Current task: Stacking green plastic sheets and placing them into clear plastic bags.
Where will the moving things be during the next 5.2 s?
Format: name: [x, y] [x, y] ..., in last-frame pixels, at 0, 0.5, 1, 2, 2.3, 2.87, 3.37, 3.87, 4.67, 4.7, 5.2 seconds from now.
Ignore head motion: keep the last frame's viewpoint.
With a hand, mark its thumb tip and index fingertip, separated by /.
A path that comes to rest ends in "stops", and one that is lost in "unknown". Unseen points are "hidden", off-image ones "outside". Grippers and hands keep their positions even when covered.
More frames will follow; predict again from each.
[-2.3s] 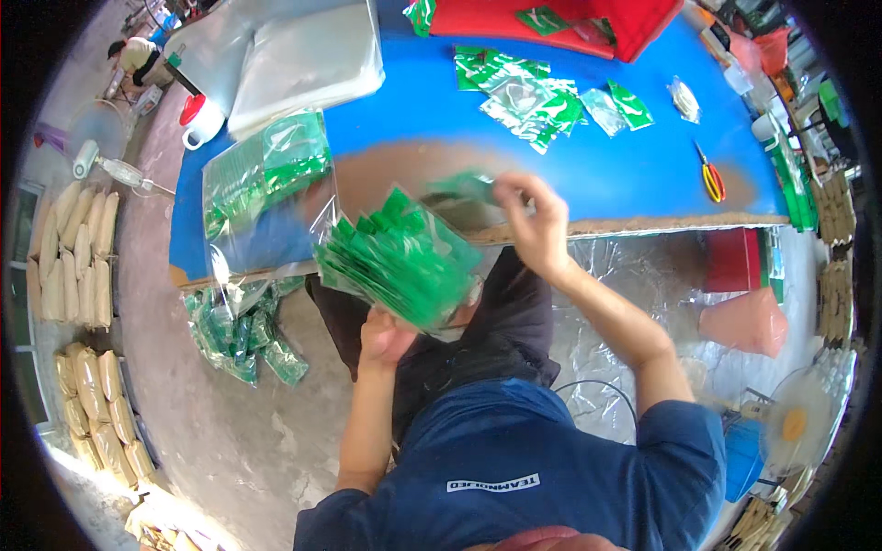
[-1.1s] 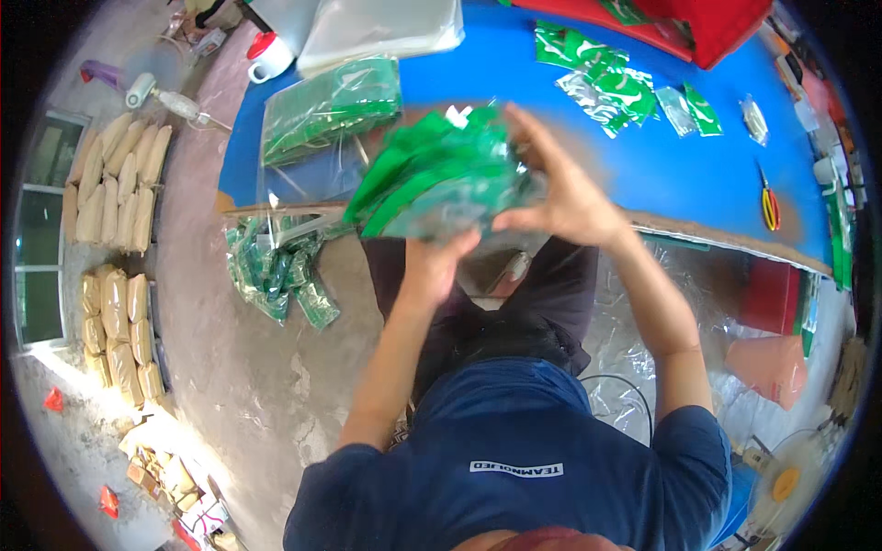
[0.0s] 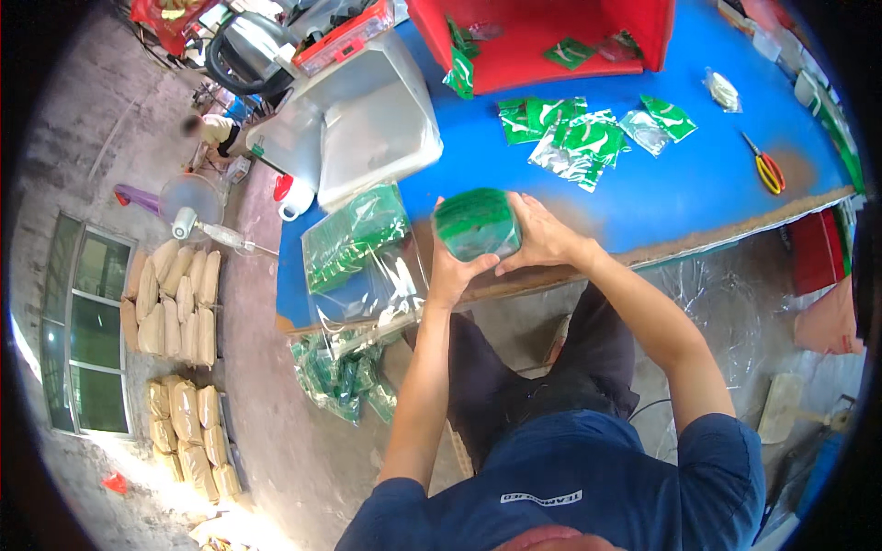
thick stack of green plastic sheets: [477, 225] [472, 222] [439, 288] [493, 214] [497, 204] [457, 239] [410, 226] [420, 225] [431, 215] [427, 216] [443, 211]
clear plastic bag of green sheets: [361, 258] [361, 258] [361, 258] [357, 251] [356, 256] [374, 239] [376, 249] [421, 244] [436, 242] [435, 240] [450, 238]
left hand: [500, 257]/[444, 197] [498, 267]/[477, 225] [436, 283]/[448, 244] [397, 283]/[379, 257] [339, 305]/[334, 300] [412, 240]/[406, 239] [433, 214]/[410, 203] [355, 240]/[374, 227] [389, 252]/[385, 227] [385, 251]/[384, 228] [410, 250]/[388, 220]
right hand: [501, 265]/[498, 194] [497, 262]/[503, 211] [486, 249]/[432, 295] [502, 246]/[521, 187] [507, 217]/[536, 165] [451, 241]/[454, 222] [423, 208]/[417, 212] [425, 210]/[461, 190] [445, 224]/[474, 188] [439, 228]/[472, 186] [456, 237]/[472, 198]

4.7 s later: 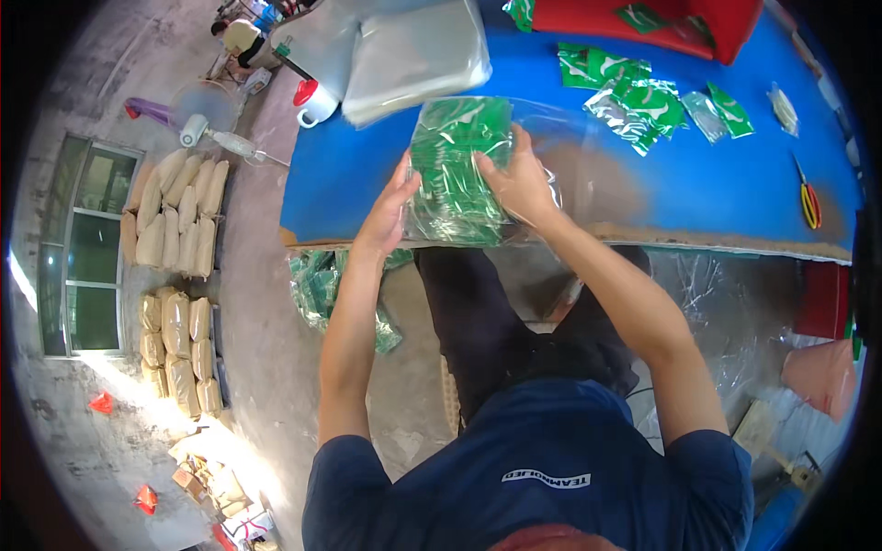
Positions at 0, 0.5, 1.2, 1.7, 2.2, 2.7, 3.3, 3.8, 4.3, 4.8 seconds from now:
thick stack of green plastic sheets: [469, 145] [488, 142] [510, 133] [502, 128] [506, 132] [506, 132] [506, 132] [506, 132] hidden hidden
clear plastic bag of green sheets: [471, 172] [488, 173] [508, 186] [495, 182] [484, 173] [481, 180] [481, 180] [476, 188] [490, 186] [495, 189]
left hand: [417, 173]/[417, 150] [444, 177]/[423, 142] [482, 163]/[485, 111] [443, 170]/[414, 118] [435, 264]/[416, 256] [448, 290]/[439, 288] [468, 287]/[456, 283] [451, 306]/[457, 305] [429, 163]/[402, 130] [520, 221]/[523, 164]
right hand: [479, 160]/[521, 124] [498, 173]/[519, 138] [520, 245]/[520, 234] [458, 255]/[443, 239] [464, 250]/[448, 221] [470, 268]/[453, 243] [465, 246]/[460, 215] [475, 306]/[463, 292] [477, 309]/[478, 302] [725, 304]/[729, 300]

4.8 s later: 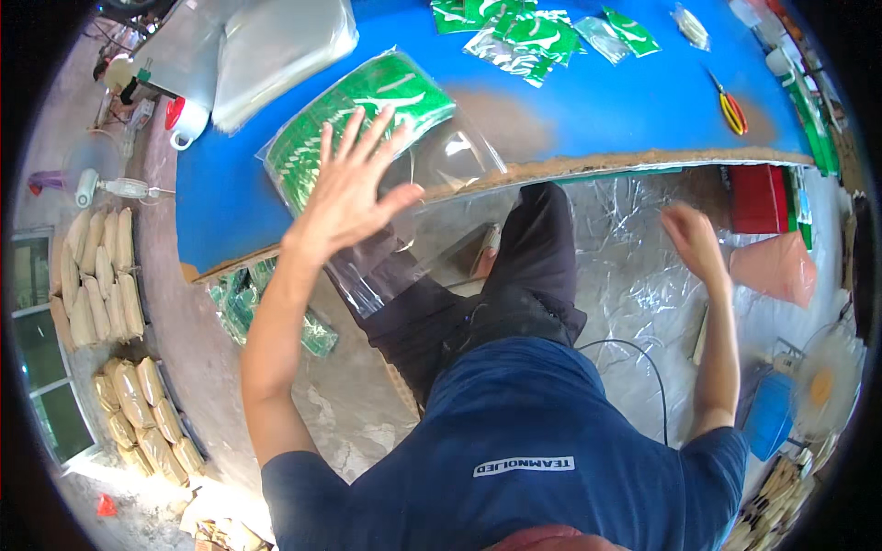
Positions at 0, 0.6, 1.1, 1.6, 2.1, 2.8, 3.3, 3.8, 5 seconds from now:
clear plastic bag of green sheets: [379, 158] [379, 166] [304, 78] [351, 99] [347, 113] [383, 159] [372, 159] [396, 192] hidden
left hand: [415, 186]/[407, 124] [346, 268]/[355, 257] [116, 130]/[132, 114] [203, 142]/[215, 137] [187, 128]/[201, 121] [283, 202]/[301, 219] [312, 126]/[287, 113] [332, 227]/[325, 230] [402, 234]/[415, 224]
right hand: [664, 223]/[666, 218] [518, 157]/[503, 149] outside outside outside [478, 107]/[483, 134] [356, 107]/[368, 73] [413, 114]/[450, 96] [527, 50]/[534, 42]

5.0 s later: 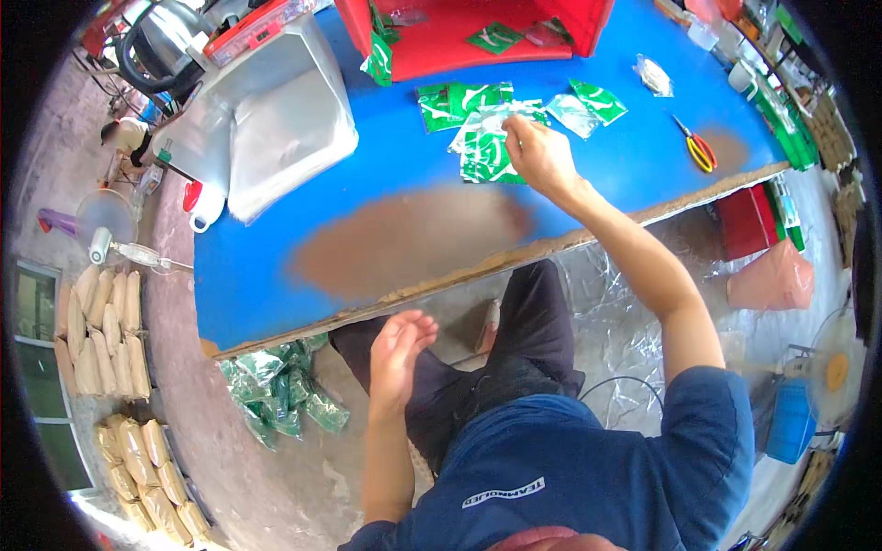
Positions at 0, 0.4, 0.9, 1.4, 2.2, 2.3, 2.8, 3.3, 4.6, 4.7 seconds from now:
loose bunch of green plastic sheets: [493, 149] [490, 255] [399, 295] [440, 272] [424, 286] [423, 288] [409, 284] [381, 276] [423, 289] [429, 291]
pair of green and clear plastic sheets: [586, 107] [586, 107] [586, 107] [586, 107] [444, 224] [444, 227] [456, 249] [420, 223] hidden hidden
left hand: [406, 321]/[417, 311] [455, 330]/[448, 318] [411, 314]/[411, 305] [446, 302]/[445, 289] [438, 305]/[435, 292] [437, 306]/[434, 293] [423, 303]/[419, 286] [403, 299]/[384, 277] [425, 317]/[412, 293] [430, 312]/[412, 286]
right hand: [502, 142]/[507, 133] [521, 271]/[513, 245] [438, 254]/[446, 227] [480, 279]/[473, 263] [472, 268]/[442, 236] [478, 264]/[449, 236] [458, 245]/[448, 236] [444, 254]/[425, 262] [432, 225]/[433, 249] [428, 262]/[435, 252]

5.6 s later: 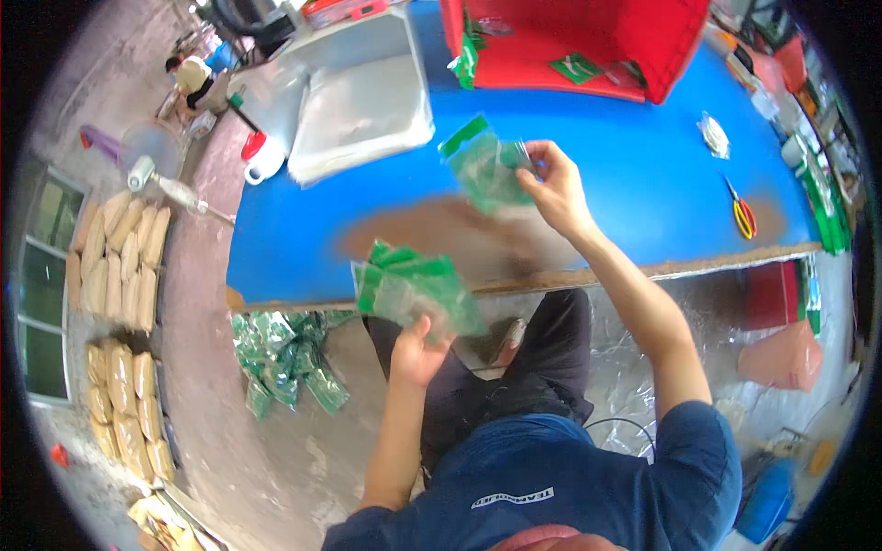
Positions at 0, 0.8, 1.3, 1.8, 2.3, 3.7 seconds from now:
loose bunch of green plastic sheets: [413, 292] [434, 239] [413, 255] [412, 238] [505, 152] [474, 176]
green plastic sheet with white logo: [576, 66] [576, 66] [576, 66] [577, 54] [560, 102] hidden
left hand: [426, 317]/[431, 292] [445, 270]/[430, 249] [429, 284]/[403, 261] [425, 265]/[401, 242] [501, 165]/[508, 157] [444, 197]/[455, 178]
right hand: [517, 173]/[519, 151] [545, 137]/[555, 128] [600, 75]/[607, 72] [558, 65]/[565, 63] [557, 139]/[548, 132] [542, 134]/[522, 158]

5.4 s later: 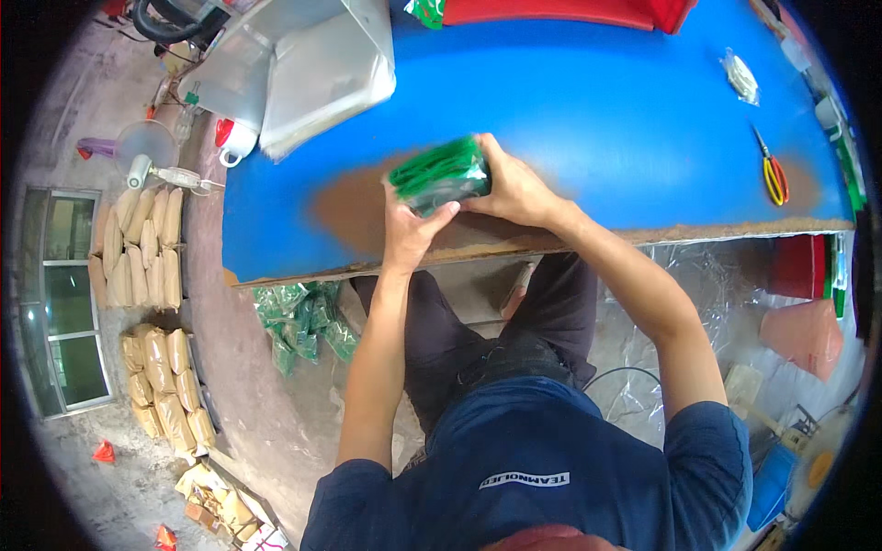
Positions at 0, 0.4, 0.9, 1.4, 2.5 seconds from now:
loose bunch of green plastic sheets: [440, 175] [396, 190] [404, 176] [391, 212] [408, 205]
green plastic sheet with white logo: [427, 12] [427, 12] [432, 27] outside [516, 25]
left hand: [456, 205]/[423, 164] [421, 210]/[403, 187] [403, 173]/[392, 145] [413, 230]/[401, 220] [428, 223]/[411, 207]
right hand: [464, 200]/[467, 141] [442, 171]/[422, 126] [443, 38]/[448, 36] outside [468, 19]/outside

